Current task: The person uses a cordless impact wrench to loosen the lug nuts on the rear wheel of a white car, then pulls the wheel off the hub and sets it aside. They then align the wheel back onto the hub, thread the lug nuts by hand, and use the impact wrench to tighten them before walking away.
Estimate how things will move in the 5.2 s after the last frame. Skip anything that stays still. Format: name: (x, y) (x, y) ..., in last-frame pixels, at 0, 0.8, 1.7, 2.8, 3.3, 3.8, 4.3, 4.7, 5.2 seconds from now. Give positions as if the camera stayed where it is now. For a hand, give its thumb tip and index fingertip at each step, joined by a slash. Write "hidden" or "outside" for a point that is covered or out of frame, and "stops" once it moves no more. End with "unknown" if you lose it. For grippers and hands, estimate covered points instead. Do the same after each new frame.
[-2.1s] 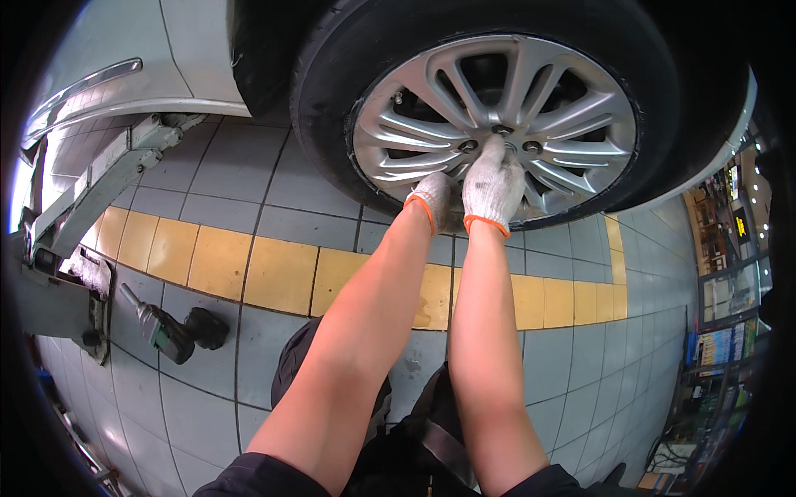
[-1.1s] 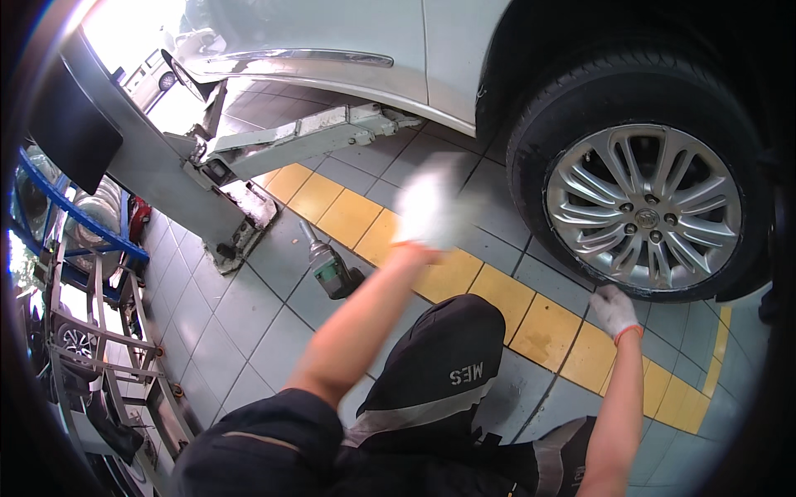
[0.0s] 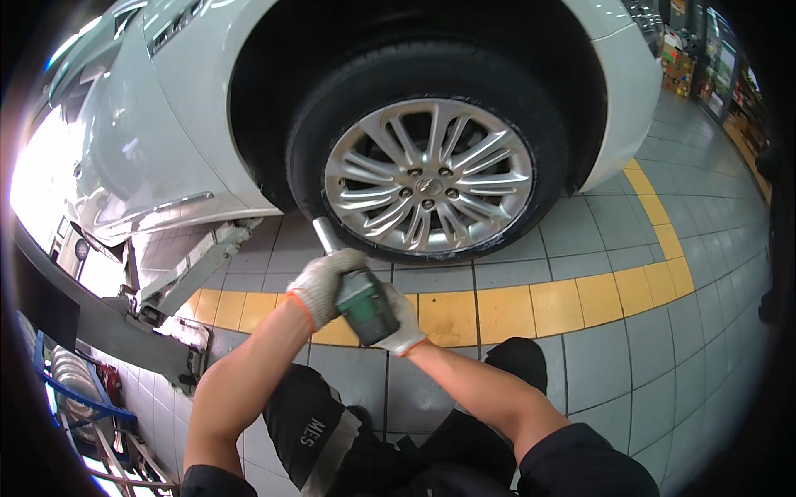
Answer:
green and black cordless impact wrench: (366, 306) (432, 264) (425, 260) (451, 232) (450, 235) (457, 248) (454, 247) (447, 265) (404, 251)
silver wrench socket: (326, 234) (428, 210) (426, 208) (446, 178) (445, 177) (450, 195) (451, 196) (431, 207) (405, 197)
left hand: (358, 258)/(361, 261) (433, 217)/(436, 233) (433, 207)/(435, 220) (446, 178)/(450, 193) (452, 179)/(459, 195) (452, 199)/(455, 211) (456, 200)/(458, 209) (440, 213)/(446, 225) (405, 201)/(409, 213)
right hand: (362, 309)/(362, 282) (430, 262)/(427, 252) (426, 255)/(417, 250) (461, 232)/(450, 224) (469, 231)/(457, 223) (463, 242)/(453, 234) (451, 246)/(446, 237) (440, 270)/(443, 256) (421, 247)/(409, 238)

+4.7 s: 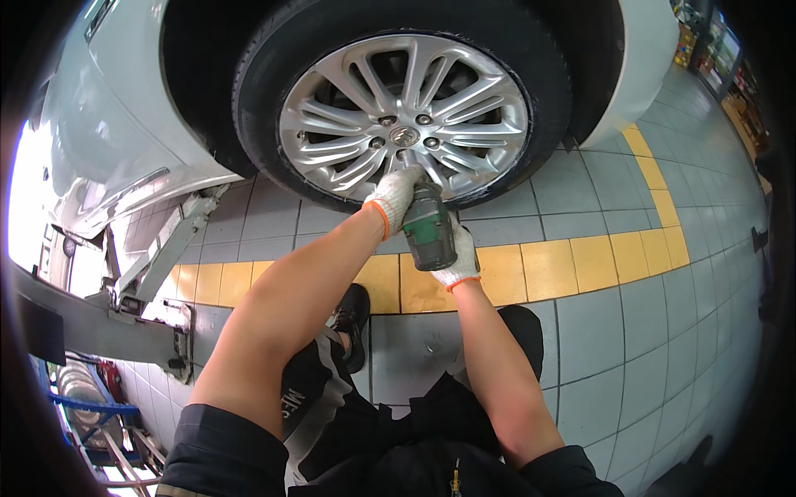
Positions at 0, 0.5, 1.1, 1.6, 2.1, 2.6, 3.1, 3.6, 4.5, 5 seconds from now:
green and black cordless impact wrench: (428, 227) (379, 212) (376, 207) (371, 224) (379, 193) (376, 187) (430, 195) (427, 185) (433, 212) (440, 210)
silver wrench socket: (408, 160) (378, 149) (376, 148) (376, 151) (384, 126) (383, 123) (425, 125) (423, 124) (431, 147) (434, 148)
left hand: (419, 167)/(427, 180) (378, 154)/(383, 168) (380, 143)/(386, 161) (380, 159)/(389, 173) (380, 126)/(393, 143) (385, 117)/(397, 131) (426, 131)/(437, 143) (427, 117)/(432, 133) (436, 154)/(442, 165) (442, 152)/(444, 162)
right hand: (421, 232)/(424, 216) (399, 206)/(384, 196) (396, 197)/(386, 192) (381, 221)/(377, 210) (405, 188)/(394, 175) (382, 184)/(380, 178) (446, 188)/(435, 174) (441, 183)/(425, 175) (451, 202)/(440, 193) (446, 204)/(435, 195)

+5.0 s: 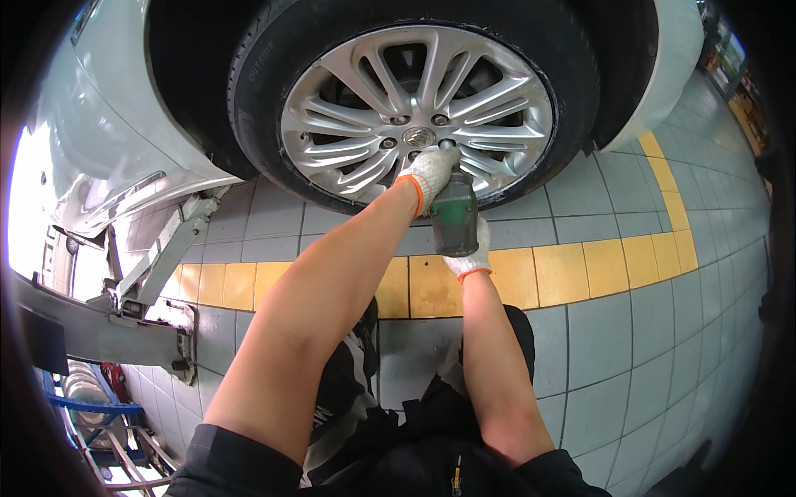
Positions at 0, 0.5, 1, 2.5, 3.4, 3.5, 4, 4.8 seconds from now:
green and black cordless impact wrench: (454, 215) (433, 228) (425, 227) (393, 216) (406, 209) (427, 200) (430, 184) (443, 204)
silver wrench socket: (448, 149) (419, 161) (420, 161) (390, 144) (412, 140) (433, 127) (433, 118) (440, 142)
left hand: (456, 153)/(459, 164) (428, 170)/(435, 184) (429, 166)/(430, 180) (394, 145)/(405, 162) (418, 135)/(427, 151) (434, 127)/(443, 146) (441, 111)/(441, 128) (445, 143)/(452, 160)
right hand: (460, 208)/(448, 198) (431, 228)/(435, 214) (438, 217)/(427, 208) (401, 214)/(394, 201) (407, 218)/(415, 202) (422, 202)/(428, 188) (444, 186)/(440, 168) (438, 209)/(447, 197)

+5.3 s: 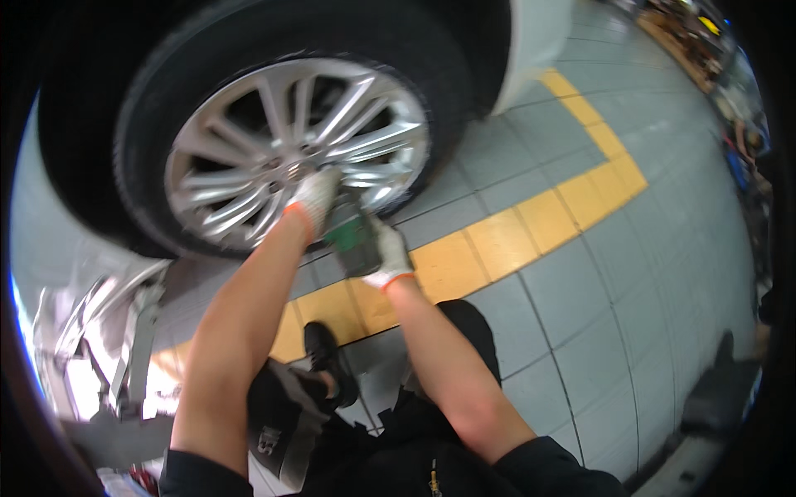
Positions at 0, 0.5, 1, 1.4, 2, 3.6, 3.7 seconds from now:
green and black cordless impact wrench: (352, 236) (383, 322) hidden hidden hidden hidden hidden
silver wrench socket: (332, 175) (354, 243) hidden hidden hidden hidden hidden
left hand: (339, 171)/(345, 181) (366, 244)/(378, 259) unknown
right hand: (366, 214)/(348, 215) (399, 311)/(387, 309) unknown

